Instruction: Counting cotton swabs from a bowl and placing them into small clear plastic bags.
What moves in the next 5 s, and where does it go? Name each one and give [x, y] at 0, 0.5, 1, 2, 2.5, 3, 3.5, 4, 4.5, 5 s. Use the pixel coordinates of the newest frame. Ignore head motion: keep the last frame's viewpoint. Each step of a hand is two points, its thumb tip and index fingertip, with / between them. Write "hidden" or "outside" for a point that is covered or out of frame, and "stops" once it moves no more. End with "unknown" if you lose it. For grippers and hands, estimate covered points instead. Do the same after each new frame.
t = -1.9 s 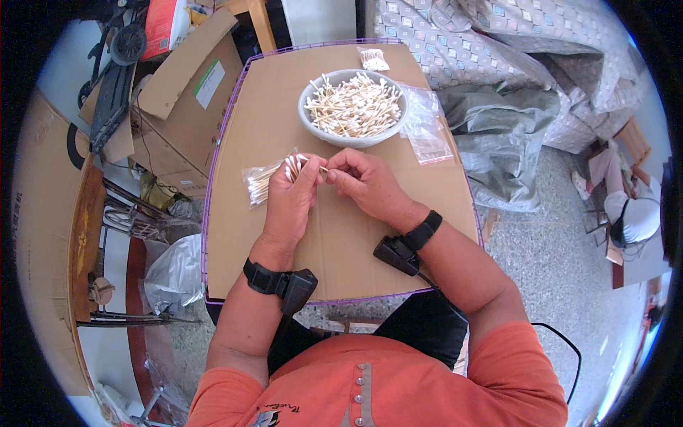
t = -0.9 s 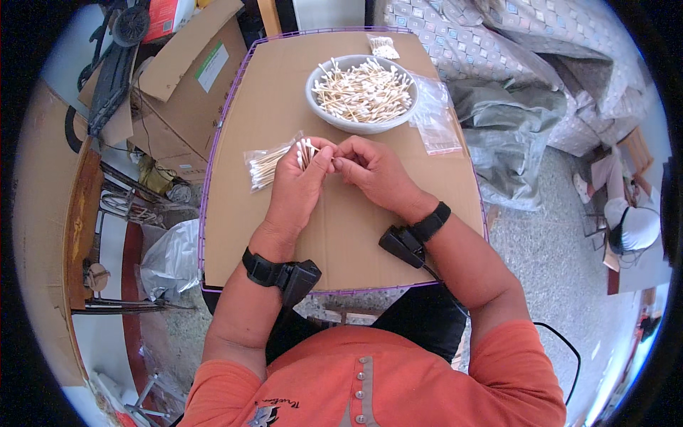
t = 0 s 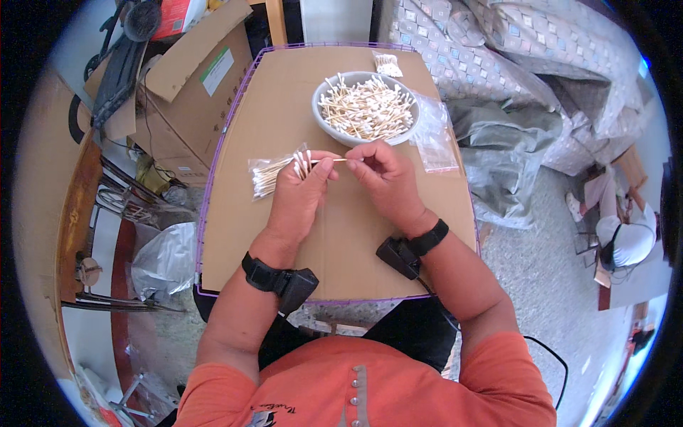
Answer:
bunch of cotton swabs: [302, 164] [300, 168] [315, 160] [328, 192] [305, 255] [308, 270] [329, 270] [353, 299] [352, 295] [362, 296]
single cotton swab: hidden hidden hidden [391, 189] [351, 261] [349, 269] [349, 273] hidden hidden hidden
left hand: [326, 160]/[335, 160] [304, 146]/[321, 155] [325, 151]/[341, 162] [359, 193]/[374, 189] [341, 258]/[352, 248] [341, 270]/[347, 267] [350, 269]/[365, 265] [370, 301]/[379, 317] [370, 299]/[372, 304] [383, 310]/[385, 301]
right hand: [351, 166]/[352, 158] [354, 164]/[352, 156] [344, 86]/[345, 80] [421, 181]/[418, 177] [360, 270]/[359, 266] [371, 273]/[372, 268] [357, 286]/[359, 282] [385, 297]/[359, 257] [370, 296]/[357, 272] [361, 308]/[359, 294]

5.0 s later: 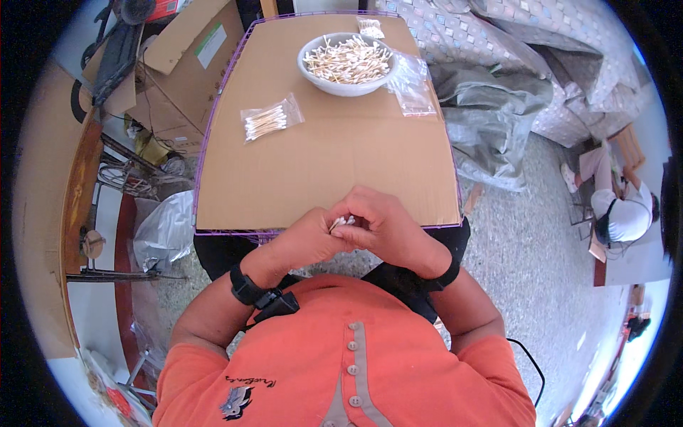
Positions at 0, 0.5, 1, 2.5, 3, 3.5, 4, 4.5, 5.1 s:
bunch of cotton swabs: [341, 223] [347, 215] [347, 207] hidden [385, 170] [378, 173] [382, 170] [380, 170] [373, 150]
clear plastic bag with cotton swabs: [270, 118] [270, 118] [270, 118] [270, 118] [270, 118] [273, 124] [320, 156] [334, 157] [326, 157]
left hand: [363, 239]/[365, 231] [342, 220]/[347, 236] [342, 213]/[345, 220] unknown
right hand: [340, 233]/[338, 219] [351, 212]/[351, 210] [355, 203]/[350, 201] [398, 176]/[396, 179] [391, 167]/[390, 167] [389, 171]/[387, 169] [392, 168]/[391, 166] [390, 168]/[391, 165] [385, 151]/[384, 147]

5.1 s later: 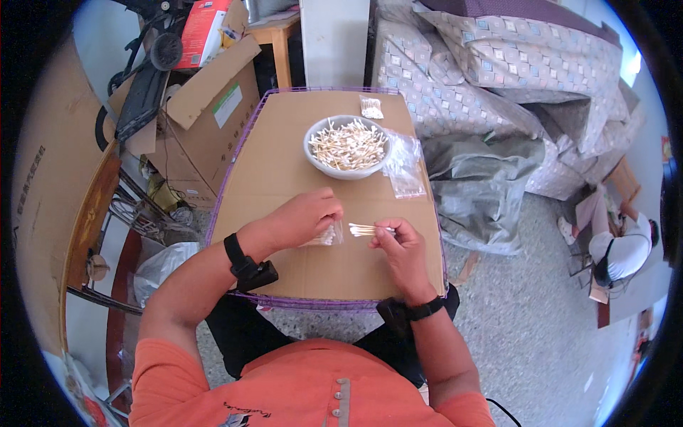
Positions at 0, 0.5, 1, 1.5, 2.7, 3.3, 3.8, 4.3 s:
bunch of cotton swabs: [367, 230] [355, 222] [355, 223] hidden hidden hidden hidden hidden
left hand: [333, 221]/[334, 218] [332, 219]/[333, 216] [339, 225]/[339, 220] [332, 213]/[333, 208] [324, 237]/[329, 215] [318, 238]/[323, 220] stops
right hand: [378, 230]/[376, 227] [365, 222]/[365, 219] [351, 222]/[352, 220] [344, 234]/[353, 203] [350, 240]/[350, 219] [347, 244]/[344, 228] [343, 245]/[347, 215] [335, 253]/[334, 225]

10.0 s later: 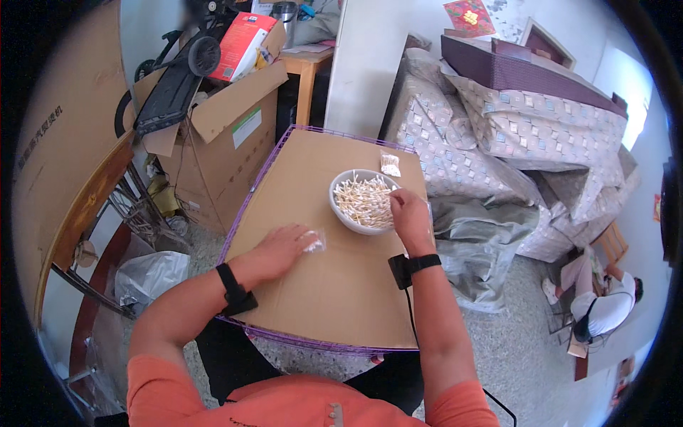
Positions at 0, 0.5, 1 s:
clear plastic bag with cotton swabs: [312, 242] [285, 221] [285, 221]
single cotton swab: hidden [398, 187] [381, 202]
left hand: [299, 252]/[317, 237] [348, 187]/[356, 181] [355, 197]/[367, 193]
right hand: [393, 198]/[393, 196] [406, 198]/[404, 194] [396, 212]/[394, 208]

